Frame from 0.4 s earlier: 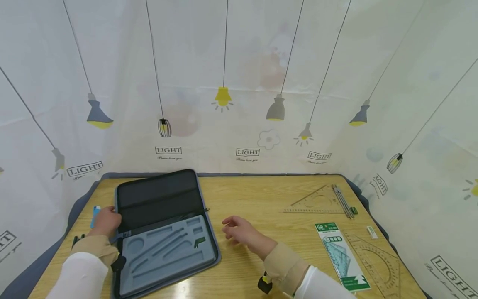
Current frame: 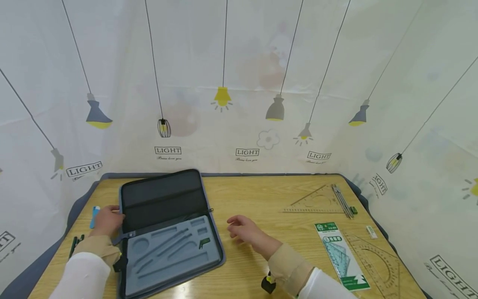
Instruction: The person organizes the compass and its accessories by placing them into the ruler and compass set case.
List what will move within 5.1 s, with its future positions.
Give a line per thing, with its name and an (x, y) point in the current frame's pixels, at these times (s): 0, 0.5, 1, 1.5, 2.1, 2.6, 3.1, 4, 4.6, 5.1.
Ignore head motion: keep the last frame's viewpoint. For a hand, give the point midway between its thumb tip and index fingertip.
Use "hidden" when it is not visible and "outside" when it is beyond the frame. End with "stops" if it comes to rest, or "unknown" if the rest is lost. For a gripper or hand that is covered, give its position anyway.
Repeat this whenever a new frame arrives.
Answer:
blue-gray zippered compass set case: (170, 229) (180, 228) (194, 228) (213, 229) (225, 229) (229, 229) stops
green L-shaped compass attachment: (204, 242) (214, 244) (227, 247) (245, 251) (257, 252) stops
left hand: (125, 209) (139, 205) (156, 202) (176, 200) (188, 199) stops
right hand: (230, 221) (243, 215) (255, 212) (261, 212) (266, 212) (265, 214) (263, 222) (261, 250) (264, 248) (262, 245)

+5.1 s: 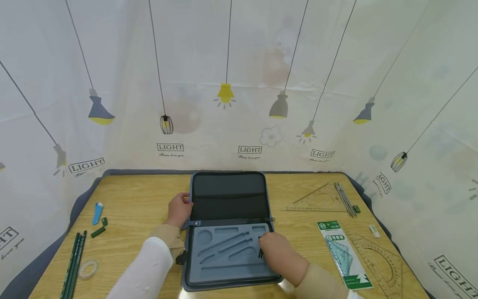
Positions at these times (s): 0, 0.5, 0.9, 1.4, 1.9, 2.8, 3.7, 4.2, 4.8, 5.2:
small white eraser: (375, 231) (375, 231) (375, 231) (375, 231) (375, 231) hidden (362, 220) (336, 212) (302, 211) (273, 216)
right hand: (264, 244) (264, 243) (266, 247) (265, 246) (273, 235) unknown

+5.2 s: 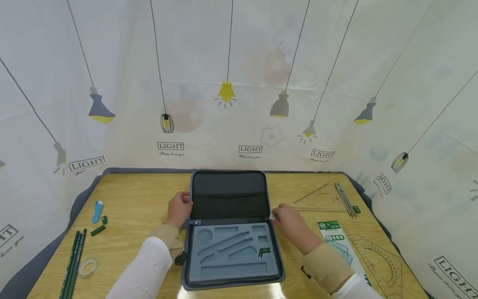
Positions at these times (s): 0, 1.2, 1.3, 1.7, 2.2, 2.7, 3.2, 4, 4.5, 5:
small white eraser: (273, 216) (255, 228) stops
right hand: (271, 215) (256, 224) (256, 225) (257, 225) (256, 226) (260, 221) (315, 194) unknown

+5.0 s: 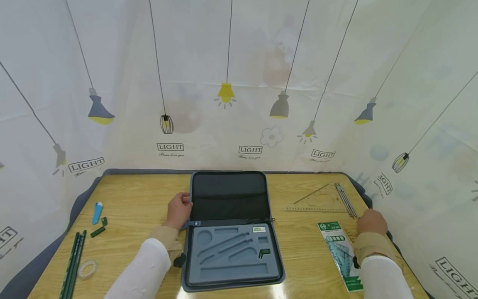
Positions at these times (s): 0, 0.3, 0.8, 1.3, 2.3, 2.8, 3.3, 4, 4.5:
green pencil sharpener: hidden hidden hidden (318, 208) (262, 237) stops
right hand: (360, 218) (360, 218) (357, 216) (314, 209) (261, 233) (261, 235) (261, 234) (262, 235) (264, 236)

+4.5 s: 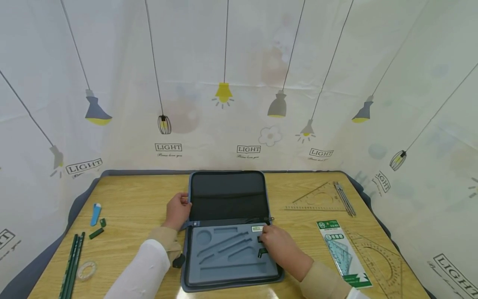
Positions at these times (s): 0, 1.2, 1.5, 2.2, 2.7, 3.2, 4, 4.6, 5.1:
silver metal compass: (342, 199) (342, 199) (342, 199) (342, 197) (344, 198) (344, 199) (345, 201) (344, 201) (332, 197)
right hand: (263, 236) (304, 205) (331, 205) (341, 213) (348, 215) (349, 215) (349, 217) (350, 217) (328, 205)

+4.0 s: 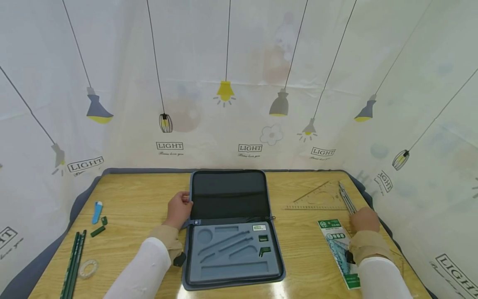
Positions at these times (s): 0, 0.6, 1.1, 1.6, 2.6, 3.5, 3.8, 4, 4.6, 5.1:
silver metal compass: (347, 201) (346, 200) (335, 197) (305, 189) (277, 206) (262, 221) (256, 224) (252, 225) (235, 231) (226, 240)
right hand: (351, 216) (351, 216) (329, 204) (303, 197) (271, 209) (264, 213) (262, 211) (261, 210) (249, 217) (242, 224)

